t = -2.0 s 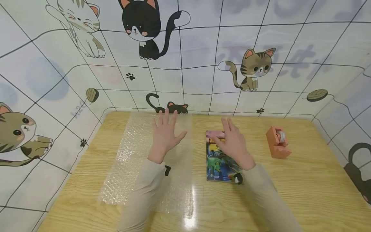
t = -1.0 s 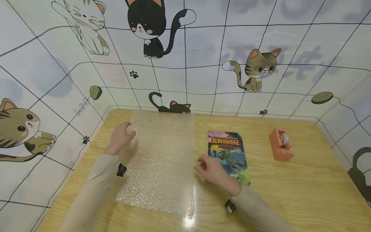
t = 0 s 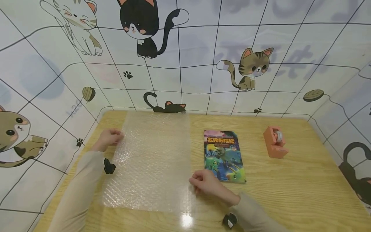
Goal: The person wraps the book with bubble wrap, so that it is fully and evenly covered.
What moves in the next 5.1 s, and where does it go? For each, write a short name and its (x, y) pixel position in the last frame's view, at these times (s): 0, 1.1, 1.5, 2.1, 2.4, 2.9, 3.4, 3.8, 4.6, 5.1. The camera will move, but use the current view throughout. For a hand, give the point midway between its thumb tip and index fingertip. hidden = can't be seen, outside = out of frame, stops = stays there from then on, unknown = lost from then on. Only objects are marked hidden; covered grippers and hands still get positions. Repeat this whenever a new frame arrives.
clear bubble wrap sheet: (152, 160) (165, 163) (169, 162) (172, 162) (172, 161) (168, 154) stops
left hand: (125, 136) (124, 158) (129, 169) (131, 174) (125, 170) (149, 140) (196, 126) (206, 129) (212, 135) (211, 134)
right hand: (193, 184) (216, 157) (220, 150) (222, 150) (223, 147) (233, 142) (241, 143) stops

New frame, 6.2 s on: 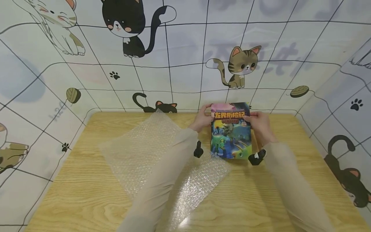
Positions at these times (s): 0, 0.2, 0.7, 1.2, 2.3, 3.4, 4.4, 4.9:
clear bubble wrap sheet: (154, 160) (154, 160) (154, 160) (154, 160) (154, 160) (167, 164) (179, 162) (180, 162)
colorful picture book: (231, 130) (234, 123) (223, 117) (191, 128) (162, 159) (170, 160) (180, 158) (180, 158)
left hand: (214, 111) (218, 102) (207, 93) (175, 105) (146, 139) (153, 147) (165, 145) (166, 145)
right hand: (248, 115) (252, 107) (243, 101) (211, 112) (179, 141) (185, 146) (197, 145) (197, 145)

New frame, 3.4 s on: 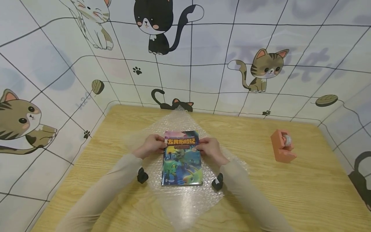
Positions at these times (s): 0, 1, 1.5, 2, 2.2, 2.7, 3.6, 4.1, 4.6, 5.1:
clear bubble wrap sheet: (183, 161) (193, 160) stops
colorful picture book: (182, 157) (192, 156) stops
left hand: (167, 144) (179, 142) (180, 142) (180, 142) (180, 146) (188, 180) (193, 182) (190, 154) stops
right hand: (199, 146) (210, 146) (211, 146) (210, 147) (211, 147) (212, 147) (211, 148) (204, 169) (195, 204) (192, 223)

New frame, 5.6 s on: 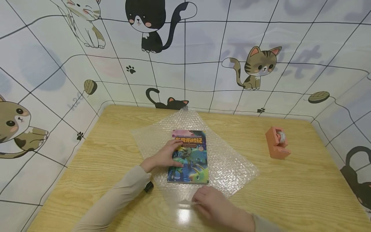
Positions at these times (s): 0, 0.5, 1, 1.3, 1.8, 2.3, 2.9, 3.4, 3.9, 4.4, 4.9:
right hand: (196, 204) (196, 173) (196, 162) (196, 161) (196, 161) (199, 140) (203, 119) (200, 122) (200, 134) (200, 140) (200, 141)

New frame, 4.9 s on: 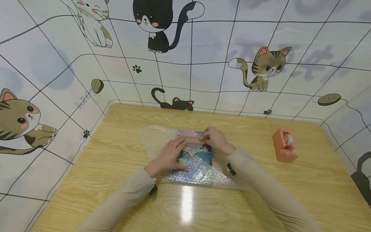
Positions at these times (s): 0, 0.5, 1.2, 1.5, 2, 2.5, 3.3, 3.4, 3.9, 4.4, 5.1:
clear bubble wrap sheet: (193, 158) (193, 157) (194, 158) (194, 158) (194, 158) (193, 158) (186, 157) stops
right hand: (205, 141) (205, 141) (236, 148) (245, 155) (257, 174) (245, 160) (194, 154) (191, 155) (188, 156) (187, 160) (190, 163)

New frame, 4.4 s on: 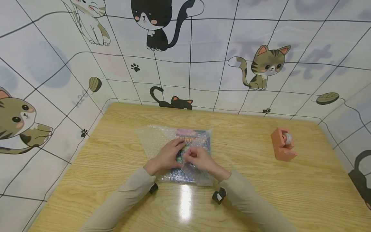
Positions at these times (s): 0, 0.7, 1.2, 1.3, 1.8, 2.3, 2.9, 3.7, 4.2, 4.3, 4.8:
right hand: (186, 159) (189, 162) (191, 160) (193, 159) (198, 162) stops

